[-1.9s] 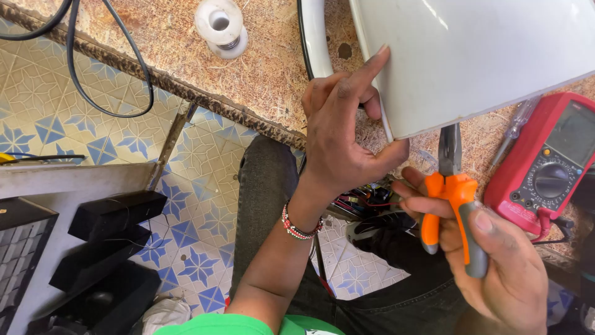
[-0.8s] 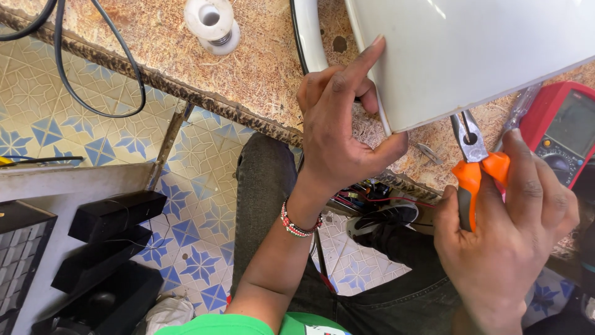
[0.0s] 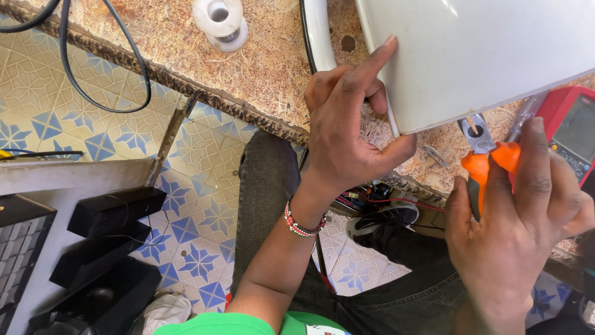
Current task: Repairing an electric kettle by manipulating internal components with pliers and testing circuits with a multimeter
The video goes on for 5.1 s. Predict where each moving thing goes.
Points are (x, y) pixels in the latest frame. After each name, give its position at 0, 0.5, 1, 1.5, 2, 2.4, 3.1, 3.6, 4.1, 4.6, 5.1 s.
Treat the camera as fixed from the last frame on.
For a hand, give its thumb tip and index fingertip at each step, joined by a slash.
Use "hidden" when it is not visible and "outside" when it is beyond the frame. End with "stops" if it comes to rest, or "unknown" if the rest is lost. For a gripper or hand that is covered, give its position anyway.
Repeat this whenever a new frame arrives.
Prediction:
orange-handled needle-nose pliers: (487, 156) (486, 155) (459, 170) (473, 169) (485, 188) (497, 172) (497, 164) (490, 159) (494, 159) (469, 172) (478, 189)
left hand: (411, 129)/(383, 49) (410, 130)/(385, 48) (411, 132)/(381, 49) (409, 132)/(381, 50) (417, 127)/(394, 53) (430, 130)/(403, 51) (422, 132)/(401, 55) (424, 130)/(399, 53) (420, 132)/(400, 52) (416, 129)/(395, 49) (415, 130)/(393, 52)
right hand: (464, 170)/(489, 168) (459, 168)/(485, 167) (436, 193)/(431, 170) (523, 185)/(472, 215) (467, 202)/(486, 194) (507, 205)/(506, 180) (481, 173)/(503, 167) (467, 171)/(496, 168) (476, 170)/(494, 168) (476, 189)/(446, 197) (492, 222)/(454, 222)

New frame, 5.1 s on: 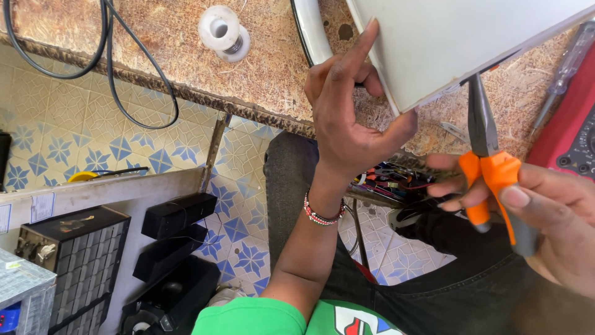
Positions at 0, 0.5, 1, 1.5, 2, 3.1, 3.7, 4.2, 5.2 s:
orange-handled needle-nose pliers: (487, 160) (514, 156) (513, 132) (503, 125) (486, 134) (508, 150) (506, 124) (491, 128) (489, 163)
right hand: (504, 194)/(466, 197) (512, 170)/(514, 172) (512, 154)/(516, 142) (477, 148)/(506, 133) (467, 159)/(475, 152) (501, 166)/(518, 163) (500, 150)/(515, 147) (466, 149)/(493, 144) (456, 183)/(488, 171)

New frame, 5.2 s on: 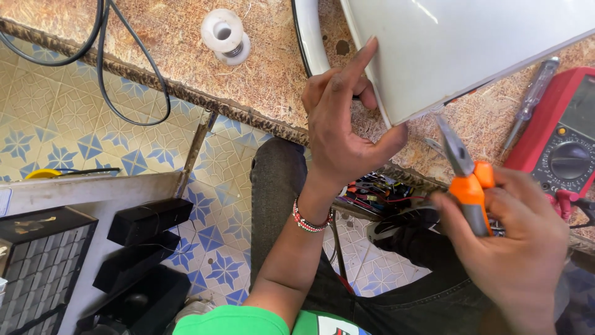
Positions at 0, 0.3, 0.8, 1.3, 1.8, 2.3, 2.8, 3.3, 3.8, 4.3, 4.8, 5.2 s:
orange-handled needle-nose pliers: (469, 180) (484, 158) (479, 148) (477, 148) (465, 155) (457, 153) (481, 156) (477, 141) (476, 150) (487, 152) (482, 145) (478, 141)
right hand: (439, 197)/(467, 187) (485, 176)/(488, 175) (458, 163)/(475, 166) (453, 165)/(475, 166) (444, 165)/(441, 175) (495, 159)/(452, 205) (472, 164)/(480, 166) (463, 163)/(486, 147) (468, 180)/(470, 166) (489, 162)/(491, 176) (473, 150)/(474, 155) (464, 158)/(478, 148)

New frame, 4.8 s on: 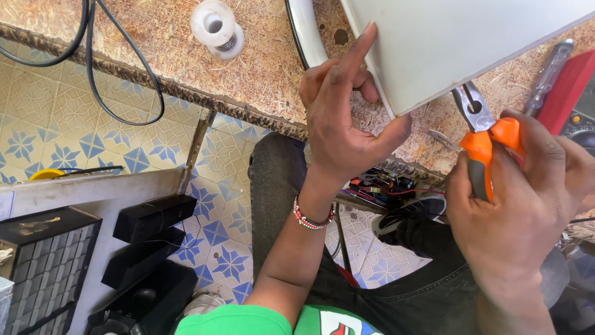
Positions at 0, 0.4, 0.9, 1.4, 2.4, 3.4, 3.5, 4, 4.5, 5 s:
orange-handled needle-nose pliers: (487, 135) (483, 131) (470, 136) (461, 145) (480, 153) (493, 139) (494, 138) (489, 136) (479, 133) (479, 132)
left hand: (403, 111)/(364, 39) (403, 111)/(364, 38) (404, 112)/(366, 38) (404, 111)/(363, 37) (402, 113)/(363, 37) (403, 114)/(363, 40) (403, 115)/(365, 39) (407, 112)/(366, 39) (423, 105)/(373, 33) (412, 108)/(366, 42)
right hand: (477, 141)/(478, 146) (468, 150)/(482, 139) (438, 160)/(470, 148) (443, 171)/(442, 155) (478, 197)/(481, 167) (493, 168)/(494, 141) (492, 169)/(498, 138) (481, 166)/(498, 139) (463, 168)/(486, 145) (464, 164)/(487, 139)

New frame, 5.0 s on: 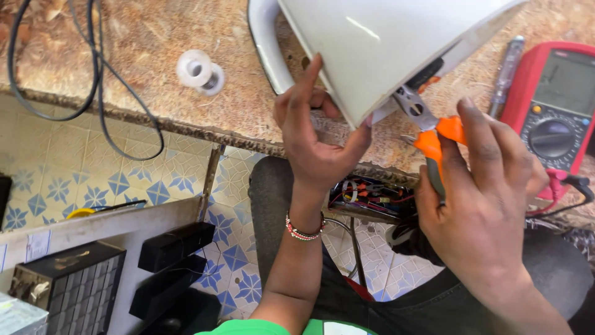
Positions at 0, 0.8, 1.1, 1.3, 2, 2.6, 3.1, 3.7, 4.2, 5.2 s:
orange-handled needle-nose pliers: (435, 132) (417, 140) (423, 154) (430, 151) (443, 127) (416, 145) (419, 162) (447, 136) (435, 132) (447, 166)
left hand: (367, 118)/(312, 69) (356, 122)/(306, 62) (359, 121)/(307, 63) (362, 120)/(309, 62) (360, 123)/(308, 64) (359, 124)/(307, 69) (361, 115)/(306, 62) (359, 123)/(307, 66) stops
right hand: (428, 163)/(443, 138) (463, 151)/(400, 163) (446, 184)/(415, 195) (435, 181)/(437, 156) (447, 156)/(457, 126) (455, 163)/(422, 175) (440, 187)/(409, 194) (455, 155)/(455, 134) (418, 152)/(441, 141) (424, 202)/(426, 199)

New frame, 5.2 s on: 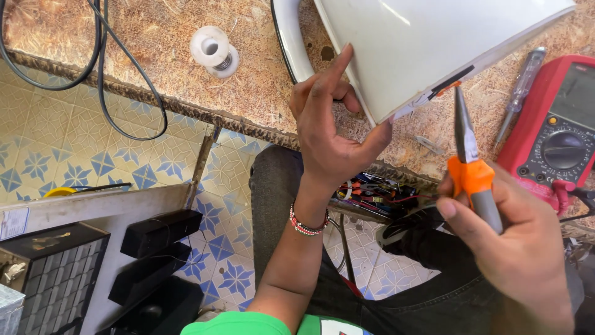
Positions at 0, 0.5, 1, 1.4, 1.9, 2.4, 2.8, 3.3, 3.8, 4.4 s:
orange-handled needle-nose pliers: (470, 170) (476, 146) (470, 134) (470, 132) (464, 136) (439, 149) (436, 170) (461, 169) (474, 146) (472, 135)
right hand: (445, 205)/(445, 202) (490, 170)/(482, 150) (459, 145)/(476, 136) (460, 147)/(487, 132) (454, 166)/(467, 145) (471, 168)/(452, 213) (456, 200)/(428, 217) (457, 191)/(453, 180) (486, 171)/(482, 166) (445, 153)/(483, 148)

